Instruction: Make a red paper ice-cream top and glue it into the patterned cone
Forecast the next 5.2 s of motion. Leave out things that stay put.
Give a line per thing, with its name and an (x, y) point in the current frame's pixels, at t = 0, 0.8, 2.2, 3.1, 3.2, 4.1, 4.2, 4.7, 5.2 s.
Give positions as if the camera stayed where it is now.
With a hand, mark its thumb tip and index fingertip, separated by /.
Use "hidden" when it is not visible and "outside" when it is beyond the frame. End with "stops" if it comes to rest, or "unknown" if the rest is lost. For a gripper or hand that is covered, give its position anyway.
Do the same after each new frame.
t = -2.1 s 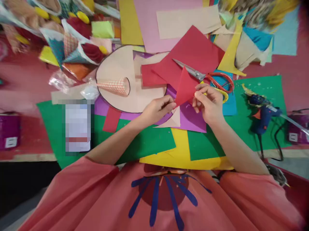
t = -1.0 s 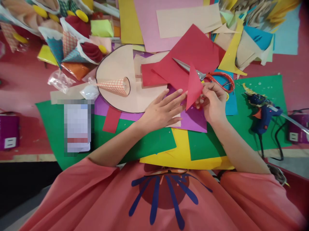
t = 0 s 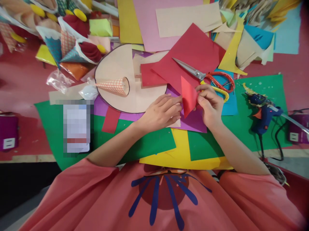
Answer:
small red paper square: (188, 96) (178, 102) (183, 94) (179, 93) (178, 93) (179, 95) (178, 95) (177, 97) (177, 105)
left hand: (178, 115)/(180, 111) (180, 119)/(174, 101) (173, 101)/(168, 101) (174, 102)/(177, 96) (175, 101)/(176, 91) (177, 111)/(173, 92) (176, 107)/(172, 92) (175, 103)/(171, 92) (176, 103)/(173, 97)
right hand: (197, 95)/(195, 106) (179, 113)/(181, 116) (197, 91)/(197, 95) (191, 96)/(187, 90) (191, 97)/(182, 98) (184, 106)/(183, 99) (183, 107)/(183, 99) (184, 108)/(191, 89) (182, 104)/(183, 98)

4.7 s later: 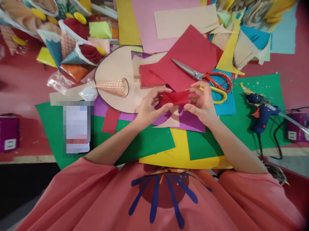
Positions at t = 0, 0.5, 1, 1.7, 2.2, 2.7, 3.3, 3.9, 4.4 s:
small red paper square: (176, 98) (175, 105) (175, 105) (176, 105) (176, 104) (176, 104) (177, 113) (179, 107) (178, 104)
left hand: (174, 103)/(169, 92) (174, 103)/(171, 97) (174, 103)/(172, 99) (171, 99)/(169, 96) (171, 99)/(173, 97) (170, 97)/(171, 95) (172, 106)/(178, 107) (178, 107)/(174, 104) (178, 105)/(168, 110)
right hand: (182, 108)/(190, 89) (180, 104)/(182, 98) (179, 103)/(180, 100) (180, 102)/(183, 102) (180, 102)/(183, 102) (183, 98)/(185, 102) (177, 108)/(180, 111) (180, 105)/(186, 109) (181, 103)/(186, 107)

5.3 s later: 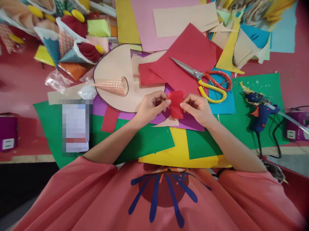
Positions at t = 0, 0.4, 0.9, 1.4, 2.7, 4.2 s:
left hand: (176, 102)/(166, 105) (174, 98)/(165, 101) (173, 98)/(164, 102) (169, 96)/(164, 100) (176, 101)/(167, 110) (174, 103)/(164, 113)

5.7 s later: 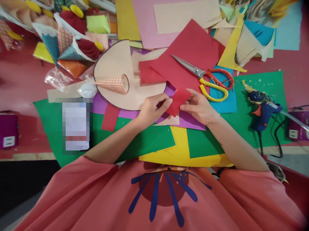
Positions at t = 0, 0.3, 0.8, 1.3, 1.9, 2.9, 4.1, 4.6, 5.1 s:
small red paper square: (179, 101) (180, 103) (182, 105) (180, 101) (183, 105) (169, 92) (175, 96) (172, 99) (176, 93)
left hand: (172, 99)/(167, 108) (174, 104)/(171, 106) (174, 105)/(173, 106) (176, 101)/(169, 105) (177, 109)/(177, 101) (169, 96)/(164, 89) (173, 99)/(171, 92) (171, 96)/(170, 92) (160, 90)/(161, 75)
right hand: (178, 109)/(179, 94) (182, 104)/(182, 88) (182, 109)/(181, 91) (192, 89)/(186, 92) (177, 105)/(178, 107) (197, 85)/(188, 90) (179, 101)/(183, 100) (182, 101)/(183, 82) (184, 101)/(178, 99)

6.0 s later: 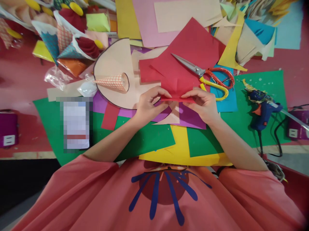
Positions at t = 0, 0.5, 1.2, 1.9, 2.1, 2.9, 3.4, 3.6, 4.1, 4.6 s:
small red paper square: (177, 93) (177, 96) (176, 103) (176, 105) (175, 105) (175, 104) (175, 104) (175, 104) (175, 108) (175, 108)
left hand: (173, 100)/(169, 99) (173, 102)/(169, 103) (175, 102)/(174, 94) (174, 102)/(175, 98) (175, 103)/(176, 100) (173, 100)/(173, 94) (174, 101)/(177, 99) (172, 100)/(176, 99) (173, 104)/(179, 98) (173, 104)/(178, 96)
right hand: (181, 103)/(180, 98) (183, 103)/(189, 79) (178, 103)/(178, 98) (177, 104)/(177, 99) (177, 104)/(176, 99) (177, 103)/(179, 103) (177, 103)/(180, 103) (177, 103)/(179, 103) (177, 104)/(178, 105) (176, 105)/(177, 105)

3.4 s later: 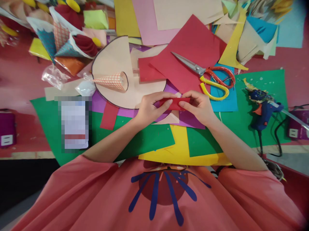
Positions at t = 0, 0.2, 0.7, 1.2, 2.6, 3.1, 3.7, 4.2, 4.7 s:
small red paper square: (175, 104) (175, 104) (175, 108) (175, 107) (178, 99) (177, 100) (175, 101) stops
left hand: (174, 100)/(176, 98) (172, 100)/(176, 98) (173, 104)/(179, 97) (173, 104)/(178, 96) (178, 100)/(170, 104) (177, 97)/(168, 104) (175, 95)/(166, 100) (173, 92)/(166, 97) (171, 91)/(165, 95)

